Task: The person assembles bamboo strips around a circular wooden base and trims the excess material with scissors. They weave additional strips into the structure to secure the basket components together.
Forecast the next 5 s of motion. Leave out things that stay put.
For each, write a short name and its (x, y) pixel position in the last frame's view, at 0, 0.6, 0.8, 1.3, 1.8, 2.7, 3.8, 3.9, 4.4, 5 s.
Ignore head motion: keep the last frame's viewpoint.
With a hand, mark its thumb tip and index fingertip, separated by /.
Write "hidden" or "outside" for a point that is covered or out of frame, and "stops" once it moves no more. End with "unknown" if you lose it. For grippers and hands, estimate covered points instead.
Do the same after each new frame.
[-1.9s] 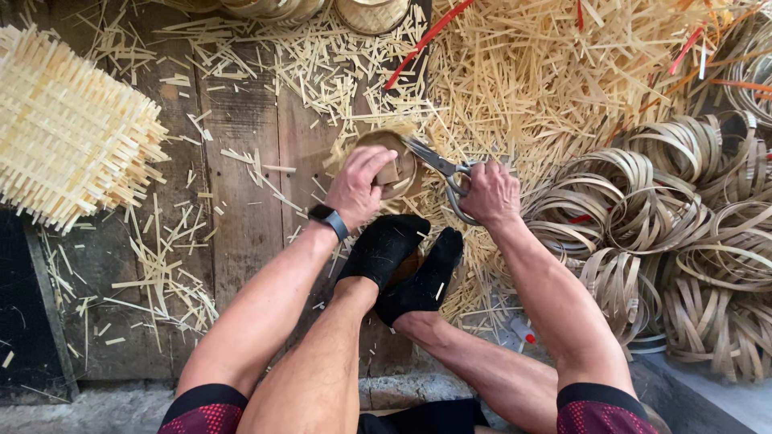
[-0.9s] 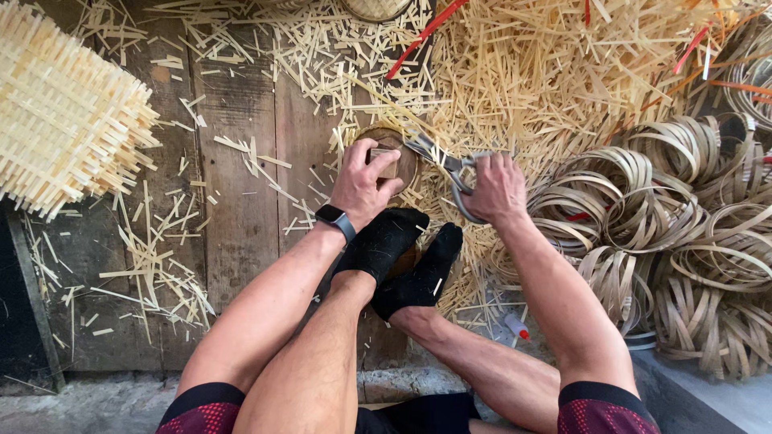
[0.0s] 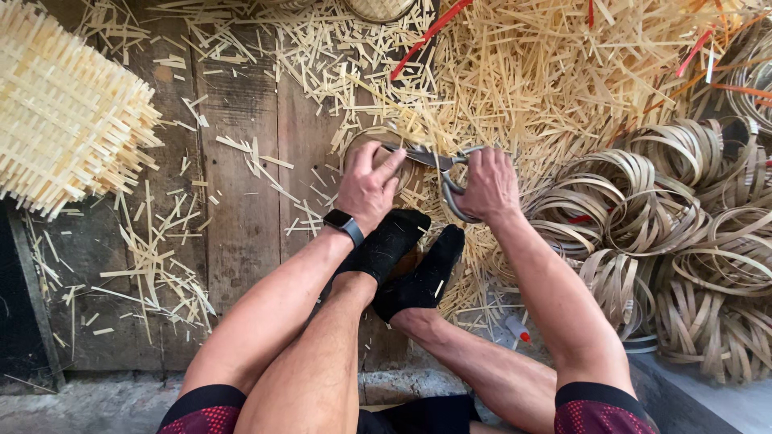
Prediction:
large metal scissors: (444, 163) (442, 160) (459, 164) (494, 146) stops
round wooden mold with handle: (378, 160) (380, 162) (381, 161) (388, 178) (388, 178) (387, 168) (390, 162) (380, 165) (365, 155) (360, 153)
small stack of woven bamboo mats: hidden hidden hidden hidden hidden hidden hidden hidden (20, 83) (183, 125)
left hand: (394, 181)/(402, 147) (386, 183)/(399, 153) (375, 180)/(397, 158) (374, 143)/(367, 127) (379, 143)/(380, 136) (366, 161)/(358, 147) (373, 147)/(377, 163) (361, 152)/(364, 150) (117, 134)/(59, 97) (169, 159)/(150, 151)
right hand: (445, 182)/(476, 162) (459, 178)/(473, 167) (478, 174)/(487, 178) (452, 170)/(453, 170) (417, 165)/(418, 163) (399, 165)/(407, 167) (439, 166)/(407, 159) (425, 162)/(400, 161) (393, 163)/(387, 170) (392, 164)/(385, 166)

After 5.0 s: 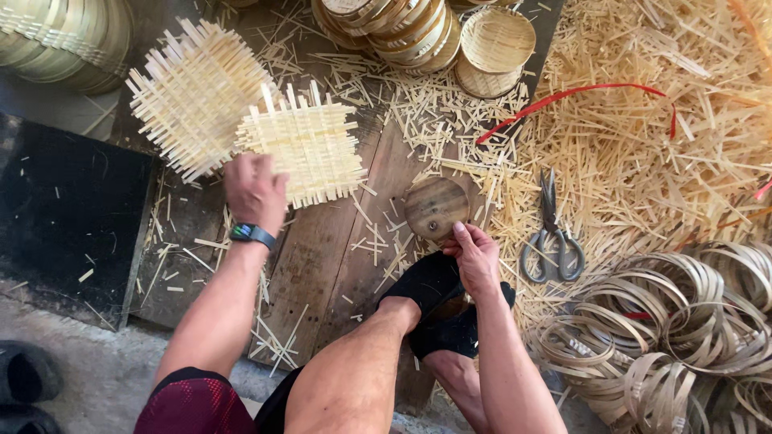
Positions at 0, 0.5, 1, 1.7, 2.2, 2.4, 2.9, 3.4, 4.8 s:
woven bamboo mat: (302, 147) (305, 150) (449, 208) (443, 207) (443, 208) (444, 207) (450, 203) stops
left hand: (286, 176)/(276, 168) (263, 162)/(259, 169) (410, 206)/(402, 204) (410, 210)/(399, 195) (413, 210)/(400, 190) (413, 205)/(392, 182) (372, 169)/(352, 143) (396, 173)/(381, 148) (451, 198)/(437, 247)
right hand: (459, 225)/(452, 226) (460, 227)/(454, 228) (481, 228)/(479, 225) (467, 229)/(472, 226) (469, 230)/(480, 222) (556, 257)/(561, 250) (712, 417)/(729, 427) (759, 388)/(758, 395) (455, 257)/(460, 250)

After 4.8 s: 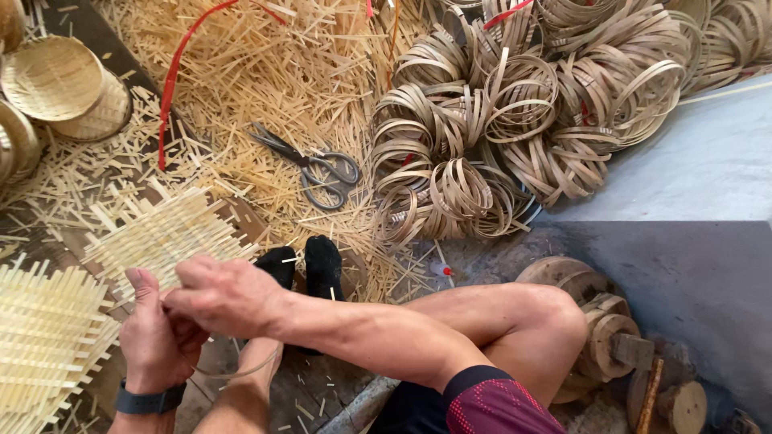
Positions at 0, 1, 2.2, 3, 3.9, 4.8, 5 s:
thin bamboo hoop: (232, 341) (210, 306) (187, 268) (190, 270) (195, 264) (188, 265) (185, 263)
left hand: (128, 273)/(173, 316) (158, 270)/(153, 293) (152, 282)/(140, 283) (153, 281)/(141, 281) (155, 281)/(139, 295) (148, 277)/(142, 283) (151, 274)/(140, 278)
right hand: (183, 312)/(178, 303) (198, 251)/(233, 269) (213, 242)/(214, 234) (215, 242)/(217, 236) (222, 238)/(234, 231) (215, 237)/(218, 231) (214, 239)/(218, 233)

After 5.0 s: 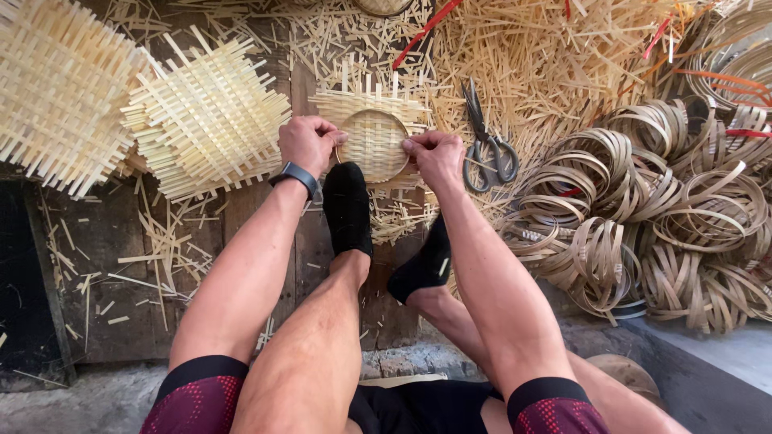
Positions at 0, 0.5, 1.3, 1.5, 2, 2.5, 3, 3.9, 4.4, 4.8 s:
large metal scissors: (482, 139) (482, 139) (482, 139) (482, 139) (482, 139) (482, 139) (482, 139) (477, 153) (500, 167) (469, 173)
round wooden mold with handle: hidden hidden hidden hidden hidden hidden hidden (383, 187) (401, 152) (401, 158)
thin bamboo hoop: (372, 146) (372, 154) (389, 144) (385, 145) (384, 143) (386, 145) (385, 159) (382, 186) (399, 151) (400, 158)
woven bamboo mat: (369, 130) (369, 130) (396, 140) (393, 142) (390, 139) (392, 141) (393, 126) (391, 195) (407, 146) (405, 153)
left hand: (345, 135)/(335, 132) (346, 140)/(335, 141) (404, 106)/(400, 109) (403, 106)/(397, 109) (403, 105)/(393, 107) (402, 100)/(383, 110) (376, 138)/(374, 131) (382, 202)/(391, 170) (399, 174)/(404, 134) (401, 173)/(402, 142)
right hand: (406, 144)/(410, 142) (414, 145)/(417, 143) (382, 173)/(372, 187) (380, 172)/(371, 184) (375, 177)/(374, 185) (417, 120)/(416, 130) (699, 111)/(684, 125) (465, 193)/(483, 170) (475, 202)/(475, 196) (450, 194)/(473, 185)

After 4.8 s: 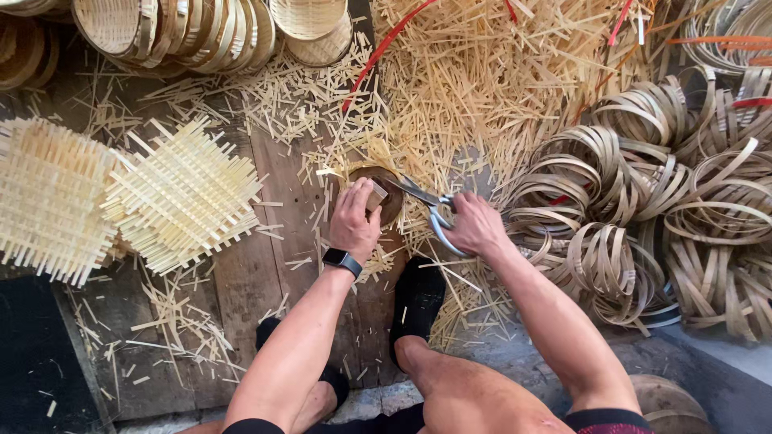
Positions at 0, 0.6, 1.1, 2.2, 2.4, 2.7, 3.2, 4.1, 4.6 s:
large metal scissors: (434, 203) (434, 191) (420, 188) (428, 182) (416, 183) (418, 181) (414, 182) (461, 157) (461, 157)
round wooden mold with handle: (373, 195) (366, 192) (363, 196) (363, 197) (367, 199) (368, 198) (371, 203) (374, 216) (370, 214)
thin bamboo hoop: (372, 195) (365, 192) (362, 195) (363, 196) (367, 198) (368, 196) (370, 201) (376, 213) (372, 214)
left hand: (377, 209)/(368, 181) (380, 207)/(372, 184) (375, 209)/(362, 182) (352, 214)/(370, 188) (352, 215)/(374, 188) (375, 212)/(362, 187) (356, 214)/(377, 195) (359, 197)/(350, 193) (351, 224)/(359, 221)
right hand: (433, 220)/(460, 205) (448, 198)/(466, 186) (429, 199)/(456, 182) (451, 193)/(469, 185) (443, 185)/(456, 175) (434, 194)/(459, 174) (434, 198)/(450, 170) (397, 194)/(400, 197) (402, 215)/(403, 219)

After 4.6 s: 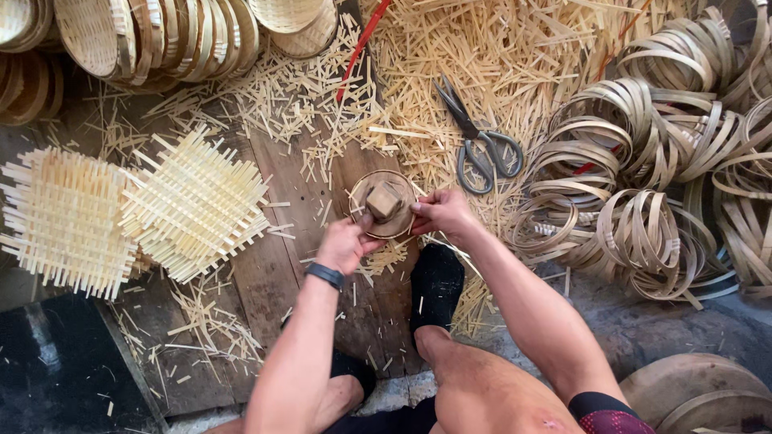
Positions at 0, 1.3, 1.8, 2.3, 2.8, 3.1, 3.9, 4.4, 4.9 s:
round wooden mold with handle: (384, 204) (427, 195) (387, 205) (367, 194) (363, 195) (365, 195) hidden hidden hidden
thin bamboo hoop: (384, 204) (283, 132) hidden hidden hidden hidden hidden hidden hidden
small stack of woven bamboo mats: (195, 203) (195, 203) (195, 203) (198, 194) (253, 191) (264, 207) stops
woven bamboo mat: hidden hidden hidden hidden hidden (225, 174) (370, 194) (367, 182) (373, 178)
left hand: (364, 215)/(372, 211) (218, 102)/(257, 105) (360, 191)/(372, 200) (201, 211)/(167, 218) (250, 219)/(244, 223) (213, 209)/(212, 218) (338, 208)/(311, 194) (337, 199)/(311, 185) (318, 192)/(285, 182)
right hand: (415, 202)/(417, 206) (444, 186)/(430, 202) (420, 187)/(393, 197) (394, 197)/(391, 200) (392, 201)/(392, 209) (402, 201)/(400, 211) (404, 189)/(409, 179) (447, 175)/(460, 159) outside

